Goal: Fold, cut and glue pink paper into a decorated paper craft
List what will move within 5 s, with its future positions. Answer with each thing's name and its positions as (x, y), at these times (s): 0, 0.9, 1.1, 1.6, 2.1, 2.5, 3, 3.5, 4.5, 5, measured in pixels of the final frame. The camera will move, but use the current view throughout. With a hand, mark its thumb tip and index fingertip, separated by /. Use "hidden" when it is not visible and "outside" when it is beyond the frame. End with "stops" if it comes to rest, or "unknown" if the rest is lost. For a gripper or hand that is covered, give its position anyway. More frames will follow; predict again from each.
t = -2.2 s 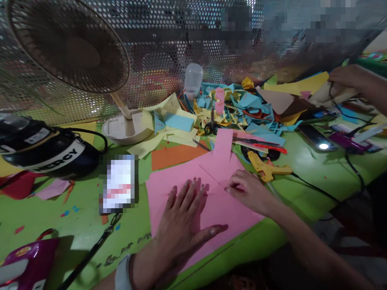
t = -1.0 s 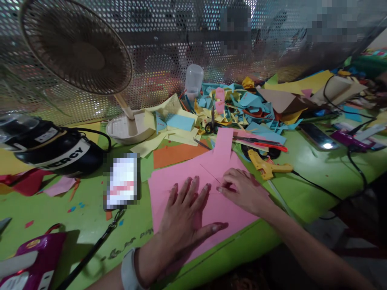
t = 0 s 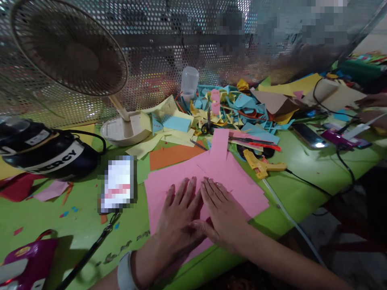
folded pink paper piece: (203, 192) (204, 190) (204, 190) (191, 195) (192, 195) (202, 194) (194, 193) (195, 192) (192, 190) (190, 193)
left hand: (206, 222)/(205, 187) (208, 229)/(200, 185) (199, 230)/(188, 184) (190, 231)/(178, 186) (190, 231)/(178, 185) unknown
right hand: (194, 221)/(200, 186) (205, 223)/(207, 186) (215, 221)/(220, 185) (202, 188)/(212, 191) (197, 195)/(213, 202) (231, 194)/(250, 203) (196, 194)/(214, 200) (196, 193)/(213, 199) (198, 191)/(204, 187) (198, 196)/(197, 190)

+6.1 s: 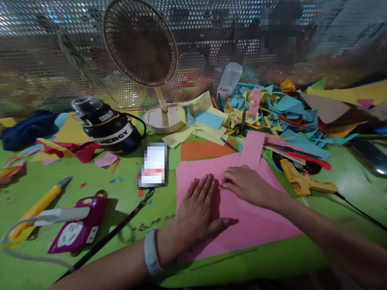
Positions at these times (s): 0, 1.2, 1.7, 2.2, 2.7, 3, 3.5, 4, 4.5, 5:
folded pink paper piece: (218, 188) (220, 190) (218, 190) (218, 191) (220, 191) (226, 190) (218, 191) (223, 189) (219, 191) (219, 184)
left hand: (232, 225)/(219, 181) (225, 220)/(224, 184) (228, 222)/(219, 183) (228, 221)/(216, 184) (229, 223)/(219, 184) (225, 230)/(213, 187) (225, 231)/(213, 186) (224, 230)/(214, 185) (225, 229)/(212, 187) (210, 183)/(208, 186)
right hand: (221, 184)/(227, 187) (219, 211)/(219, 182) (221, 210)/(219, 182) (223, 208)/(219, 181) (223, 211)/(222, 182) (238, 209)/(240, 179) (217, 186)/(227, 191) (230, 192)/(243, 192) (217, 192)/(232, 193) (219, 191)/(230, 194)

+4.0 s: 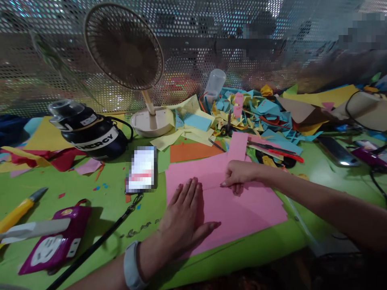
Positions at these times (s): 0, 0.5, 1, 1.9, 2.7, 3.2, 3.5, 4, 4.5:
folded pink paper piece: (212, 188) (208, 190) (208, 183) (200, 182) (197, 183) (194, 184) (193, 184) (197, 183) (202, 184)
left hand: (214, 226)/(203, 184) (214, 225)/(202, 186) (199, 183)/(198, 185) (190, 189)/(192, 192) (189, 190)/(191, 191) (182, 191)/(182, 191) (180, 192)/(178, 192) (177, 189)/(186, 184) (186, 207)/(195, 183)
right hand: (218, 189)/(231, 189) (206, 190)/(220, 190) (208, 190)/(219, 192) (202, 183)/(217, 189) (195, 182)/(213, 189) (192, 182)/(214, 188) stops

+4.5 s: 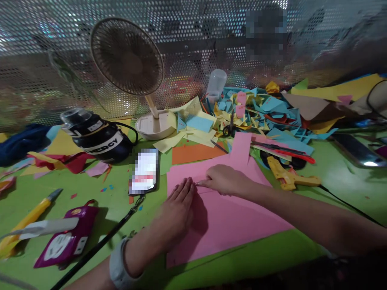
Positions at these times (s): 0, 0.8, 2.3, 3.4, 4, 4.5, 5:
folded pink paper piece: (203, 187) (204, 188) (211, 189) (210, 182) (207, 177) (208, 182) (210, 168)
left hand: (187, 209)/(196, 186) (214, 241)/(199, 187) (207, 189)/(193, 201) (203, 161)/(186, 177) (206, 162)/(202, 171) (207, 162)/(200, 174) (202, 158)/(216, 161)
right hand: (192, 183)/(215, 192) (194, 184)/(214, 192) (214, 193)/(225, 192) (222, 183)/(228, 184) (235, 176)/(221, 163) (216, 192)/(201, 188) (214, 178)/(211, 176)

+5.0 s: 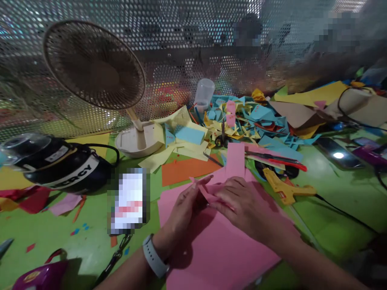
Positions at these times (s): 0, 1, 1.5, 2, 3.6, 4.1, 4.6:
left hand: (198, 183)/(212, 182) (205, 190)/(204, 178) (208, 192)/(205, 194) (208, 193)/(206, 197) (208, 194)/(203, 186) (208, 195)/(204, 185) (205, 193)/(201, 184)
right hand: (212, 204)/(209, 201) (213, 193)/(213, 199) unknown

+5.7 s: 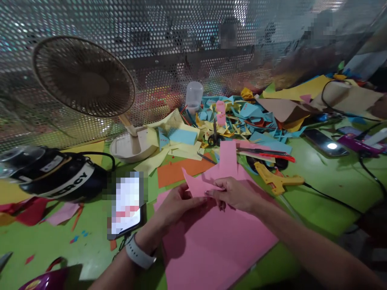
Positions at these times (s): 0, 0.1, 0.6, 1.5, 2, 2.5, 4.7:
folded pink paper piece: (200, 185) (200, 185) (200, 185) (200, 184) (203, 187) (209, 179) (197, 190)
left hand: (208, 198)/(206, 189) (208, 199)/(205, 189) (208, 201)/(203, 189) (203, 198)/(197, 187) (207, 209)/(208, 192) (203, 189)/(203, 184) (193, 198)/(197, 210)
right hand: (205, 194)/(216, 199) (205, 194)/(215, 199) (206, 195)/(215, 199) (210, 183)/(221, 191) (205, 194)/(221, 197) (213, 177)/(228, 186) (230, 152)/(226, 151)

